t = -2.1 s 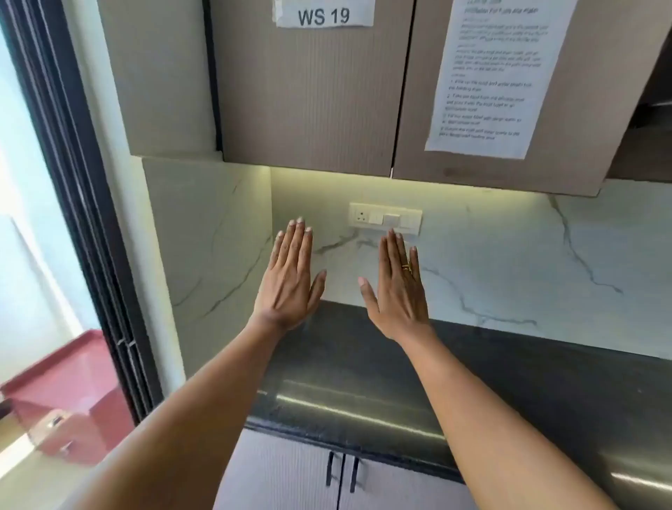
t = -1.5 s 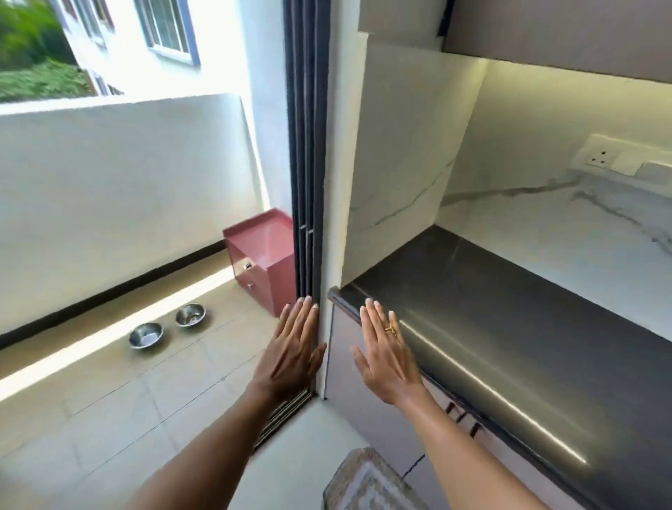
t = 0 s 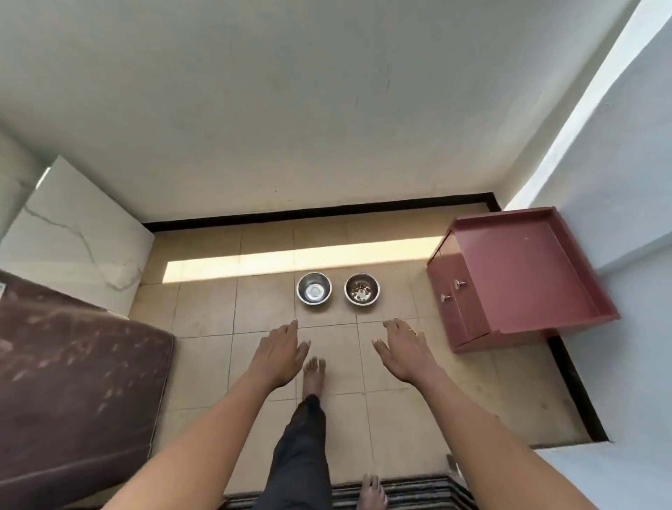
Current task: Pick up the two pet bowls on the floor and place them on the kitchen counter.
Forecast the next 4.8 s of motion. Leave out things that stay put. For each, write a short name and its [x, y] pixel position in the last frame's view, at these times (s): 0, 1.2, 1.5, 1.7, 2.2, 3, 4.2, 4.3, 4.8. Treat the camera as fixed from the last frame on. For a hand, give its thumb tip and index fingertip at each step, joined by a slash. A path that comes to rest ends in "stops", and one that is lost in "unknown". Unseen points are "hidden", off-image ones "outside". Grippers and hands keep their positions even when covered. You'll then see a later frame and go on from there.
steel pet bowl with water: [314, 288] [314, 287] [315, 280] [317, 276] [340, 257] [405, 378] outside hidden hidden
steel pet bowl with kibble: [362, 290] [358, 287] [365, 281] [368, 276] [395, 276] outside hidden hidden hidden
left hand: [306, 341]/[294, 323] [304, 302]/[304, 300] [302, 296]/[304, 294] [303, 291]/[305, 290] [314, 264]/[317, 269] [369, 346]/[362, 360] outside outside unknown
right hand: [378, 338]/[388, 325] [367, 305]/[367, 304] [375, 303]/[373, 302] [377, 305]/[375, 302] [402, 317]/[398, 317] outside unknown

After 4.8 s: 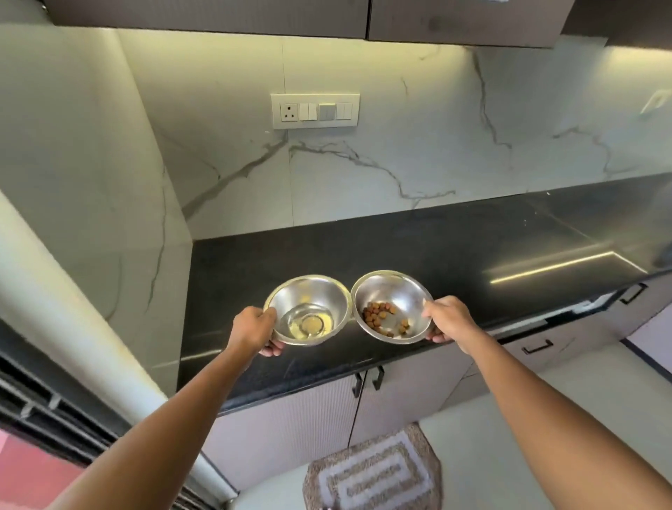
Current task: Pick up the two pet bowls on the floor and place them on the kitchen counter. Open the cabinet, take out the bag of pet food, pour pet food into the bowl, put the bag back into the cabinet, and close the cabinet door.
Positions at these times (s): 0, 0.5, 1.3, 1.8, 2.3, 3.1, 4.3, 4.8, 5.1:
steel pet bowl with water: [308, 310] [348, 245] [377, 232] [378, 235] [388, 230] stops
steel pet bowl with kibble: [392, 307] [407, 254] [409, 241] stops
brown cabinet door with instruction sheet: [467, 21] [467, 21] [467, 21] [467, 21] [467, 21] [467, 21] outside outside outside
left hand: [265, 316]/[276, 334] [304, 279]/[315, 292] [310, 283]/[320, 292] [314, 287]/[327, 299] [317, 258]/[297, 261] [355, 33]/outside [670, 38]/outside outside [578, 36]/[591, 8]
right hand: [427, 314]/[423, 321] [435, 271]/[432, 276] [420, 255]/[420, 262] [421, 258]/[421, 265] [417, 237]/[420, 235] [404, 18]/[396, 30] outside outside [562, 85]/[549, 83]

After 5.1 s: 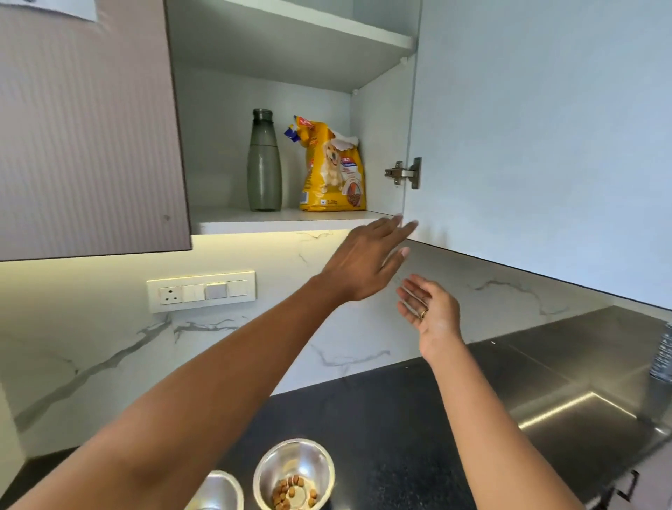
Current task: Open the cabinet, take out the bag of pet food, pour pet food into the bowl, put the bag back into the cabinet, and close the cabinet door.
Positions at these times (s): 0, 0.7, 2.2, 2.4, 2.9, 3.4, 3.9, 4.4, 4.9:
yellow pet food bag: [332, 169] [332, 169] [340, 160] [341, 154] [358, 167] [373, 179] [361, 249] [310, 427] [335, 439]
left hand: [403, 248]/[411, 222] [276, 189]/[275, 173] [325, 191]/[310, 165] [359, 193]/[322, 159] [385, 205]/[325, 169] [324, 196]/[315, 191] [310, 247]/[313, 243] [280, 422]/[275, 405] [320, 439]/[298, 421]
right hand: [416, 282]/[406, 278] [327, 172]/[323, 173] [364, 144]/[369, 150] [366, 138]/[373, 141] [330, 143]/[372, 141] [360, 159]/[389, 148] [373, 245]/[380, 227] [315, 405]/[319, 380] [339, 401]/[332, 388]

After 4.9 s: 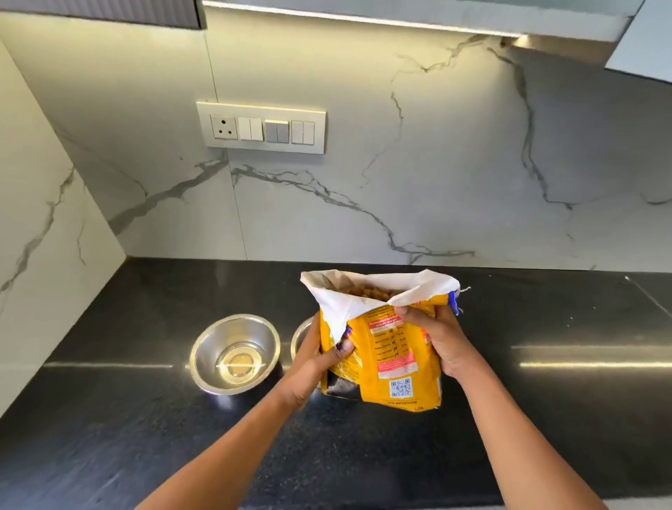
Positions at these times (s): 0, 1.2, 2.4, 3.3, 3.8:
yellow pet food bag: [380, 342] [427, 353] stops
left hand: [360, 340]/[343, 308] [350, 339]/[376, 337] [351, 355]/[381, 348] [351, 357]/[380, 349] [353, 352]/[384, 344]
right hand: [395, 309]/[391, 289] [410, 319]/[402, 306] [402, 319]/[394, 311] [397, 324]/[391, 315] [395, 319]/[390, 308]

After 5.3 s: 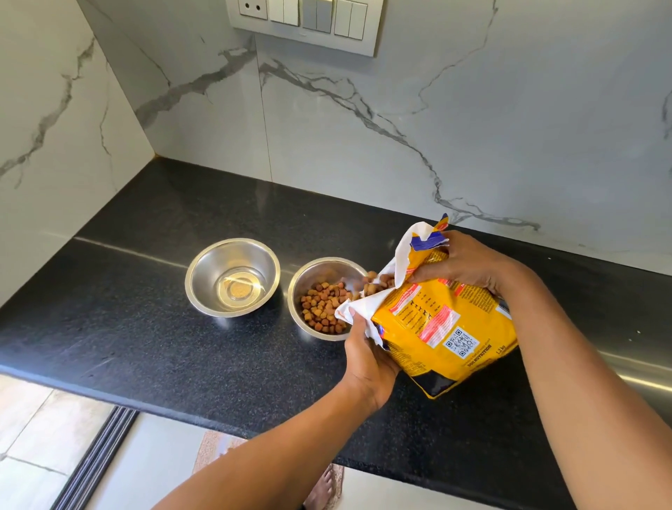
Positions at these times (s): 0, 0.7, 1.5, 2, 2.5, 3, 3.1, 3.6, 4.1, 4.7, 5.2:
yellow pet food bag: [441, 315] [441, 312] [438, 312] [432, 306] [439, 308] [438, 307] [437, 307] [442, 306] [440, 298] [437, 300] [447, 315]
left hand: [354, 307]/[390, 302] [356, 312]/[393, 308] [356, 309]/[391, 305] [354, 306]/[388, 302] [360, 305]/[391, 302] [360, 307]/[391, 302] [360, 306]/[391, 303] [364, 303]/[396, 299] [361, 296]/[394, 293] [361, 300]/[392, 295] [367, 314]/[401, 309]

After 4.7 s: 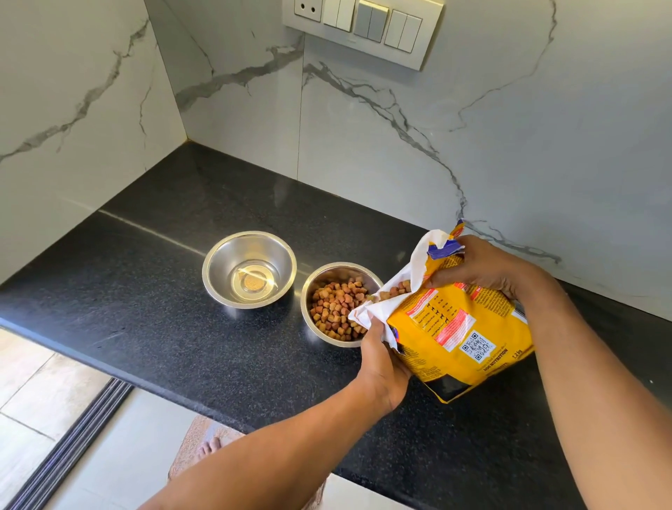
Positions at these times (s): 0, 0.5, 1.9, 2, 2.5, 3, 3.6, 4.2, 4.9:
yellow pet food bag: [454, 321] [461, 337] [469, 327] [467, 327] [461, 323] [467, 323] [466, 322] [456, 291] [376, 125]
left hand: [375, 310]/[407, 309] [379, 325]/[414, 324] [391, 311]/[426, 312] [392, 313]/[425, 314] [393, 310]/[419, 309] [384, 299]/[413, 301] [390, 279]/[412, 284] [420, 221]/[430, 235] [322, 181]/[327, 95]
right hand: [424, 279]/[420, 262] [428, 294]/[425, 272] [437, 290]/[439, 270] [439, 289]/[440, 270] [432, 286]/[434, 267] [448, 285]/[444, 257] [475, 287]/[470, 262] [489, 271]/[497, 242] [470, 49]/[486, 10]

